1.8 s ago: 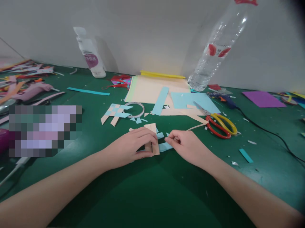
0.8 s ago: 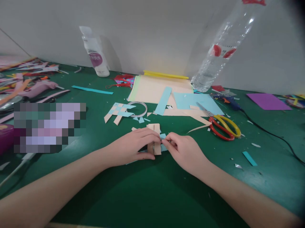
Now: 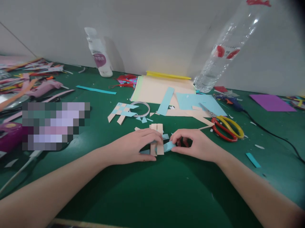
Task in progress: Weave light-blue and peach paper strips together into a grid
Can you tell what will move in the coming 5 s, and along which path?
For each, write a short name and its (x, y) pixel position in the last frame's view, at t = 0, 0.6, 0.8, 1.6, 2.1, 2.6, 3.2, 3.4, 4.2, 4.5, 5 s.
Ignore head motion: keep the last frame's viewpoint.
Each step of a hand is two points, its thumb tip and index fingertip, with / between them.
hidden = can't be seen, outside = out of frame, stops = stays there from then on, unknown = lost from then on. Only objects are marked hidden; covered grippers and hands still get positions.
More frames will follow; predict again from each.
left hand: (155, 160)/(162, 148) (155, 158)/(162, 147) (155, 158)/(163, 147) (154, 157)/(162, 146) (154, 157)/(162, 146) (155, 158)/(163, 146) (149, 151)/(150, 147) (148, 148)/(150, 147) (147, 159)/(144, 153) (147, 156)/(152, 153) (147, 159)/(148, 155)
right hand: (172, 150)/(173, 146) (168, 152)/(169, 149) (167, 152)/(167, 150) (171, 151)/(171, 149) (171, 151)/(170, 149) (167, 153)/(165, 143) (168, 153)/(168, 148) (170, 151)/(169, 147) (164, 166)/(154, 148) (165, 167)/(154, 151) (166, 167)/(157, 156)

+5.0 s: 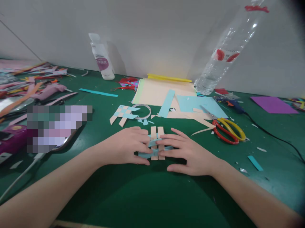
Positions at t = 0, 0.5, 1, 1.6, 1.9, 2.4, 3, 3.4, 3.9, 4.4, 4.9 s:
light-blue and peach paper strip weave: (156, 144) (156, 145) (155, 144) (158, 144) (158, 145) (157, 144) (160, 144) (160, 145) (161, 146) (162, 145) (165, 144)
left hand: (150, 161)/(150, 157) (149, 155)/(148, 157) (149, 157)/(143, 158) (153, 157)/(153, 155) (156, 157)/(150, 157) (156, 150)/(155, 141) (157, 151)/(155, 142) (155, 148)/(157, 138) (158, 153)/(160, 140) (154, 151)/(156, 141) (157, 157)/(164, 144)
right hand: (168, 170)/(159, 158) (165, 182)/(153, 160) (169, 160)/(160, 151) (162, 160)/(159, 133) (164, 155)/(157, 135) (165, 152)/(159, 132) (167, 149)/(163, 132) (166, 153)/(162, 131) (163, 161)/(158, 136) (165, 160)/(161, 135) (177, 137)/(174, 135)

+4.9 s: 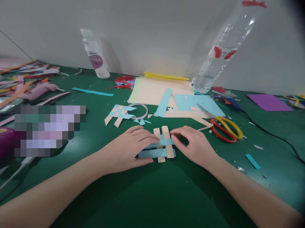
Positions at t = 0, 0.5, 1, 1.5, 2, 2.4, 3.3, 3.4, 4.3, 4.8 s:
light-blue and peach paper strip weave: (161, 146) (156, 151) (155, 152) (155, 152) (155, 151) (152, 152) (149, 157) (149, 157) (150, 154) (152, 155)
left hand: (152, 160)/(160, 146) (155, 161)/(156, 145) (151, 152)/(152, 146) (150, 150)/(153, 146) (150, 152)/(153, 147) (149, 152)/(153, 146) (153, 153)/(161, 137) (152, 150)/(160, 136) (151, 141)/(150, 138) (147, 149)/(147, 150)
right hand: (174, 138)/(170, 136) (169, 146)/(165, 148) (165, 158)/(164, 153) (167, 157)/(165, 154) (168, 152)/(167, 154) (166, 158)/(157, 157) (163, 159)/(152, 155) (163, 159)/(153, 155) (164, 158)/(155, 154) (165, 160)/(153, 147)

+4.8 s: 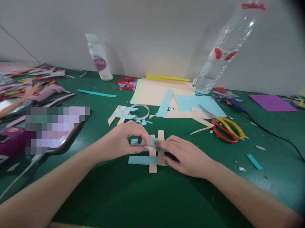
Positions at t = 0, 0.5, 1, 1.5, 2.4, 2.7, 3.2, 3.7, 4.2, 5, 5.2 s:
left hand: (148, 147)/(148, 148) (152, 146)/(151, 148) (154, 145)/(155, 132) (157, 176)/(162, 129) (160, 167)/(159, 131) (147, 136)/(150, 127) (145, 138)/(147, 134) (146, 138)/(151, 135) (145, 136)/(152, 130) (148, 133)/(149, 128) (149, 129)/(151, 128)
right hand: (165, 158)/(154, 145) (165, 155)/(160, 156) (174, 143)/(168, 142) (161, 175)/(158, 131) (163, 163)/(161, 133) (171, 140)/(168, 139) (171, 140)/(165, 139) (175, 140)/(165, 141) (167, 150)/(158, 146) (162, 160)/(154, 153) (162, 160)/(152, 153)

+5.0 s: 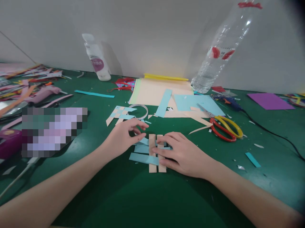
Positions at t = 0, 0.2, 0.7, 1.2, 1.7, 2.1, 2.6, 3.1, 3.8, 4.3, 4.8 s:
light-blue and peach paper strip weave: (152, 153) (150, 153) (150, 154) (152, 154) (152, 154) (153, 153) (156, 151) (156, 149) (157, 148) (158, 146) (158, 146)
left hand: (146, 133)/(147, 128) (147, 130)/(149, 129) (151, 131)/(154, 133) (153, 136)/(159, 139) (153, 138)/(160, 140) (149, 137)/(155, 135) (154, 178)/(161, 130) (154, 172)/(159, 129) (154, 167)/(163, 132) (156, 158)/(163, 133) (156, 158)/(162, 137)
right hand: (160, 161)/(152, 153) (160, 161)/(150, 153) (160, 162)/(149, 153) (160, 161)/(151, 153) (160, 160)/(153, 153) (160, 161)/(157, 152) (164, 183)/(157, 136) (164, 175)/(160, 135) (163, 172)/(159, 138) (163, 169)/(160, 139) (163, 167)/(161, 141)

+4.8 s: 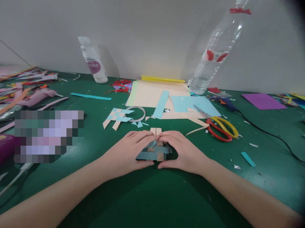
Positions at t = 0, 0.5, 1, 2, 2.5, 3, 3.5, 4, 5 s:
light-blue and peach paper strip weave: (155, 149) (154, 150) (155, 148) (155, 149) (155, 148) (155, 146) (155, 146) (154, 143) (152, 132)
right hand: (159, 170)/(157, 143) (161, 168)/(153, 143) (164, 165)/(158, 146) (168, 165)/(165, 153) (166, 164)/(166, 155) (167, 163)/(166, 148) (165, 166)/(164, 149) (162, 155)/(155, 146) (167, 137)/(160, 133)

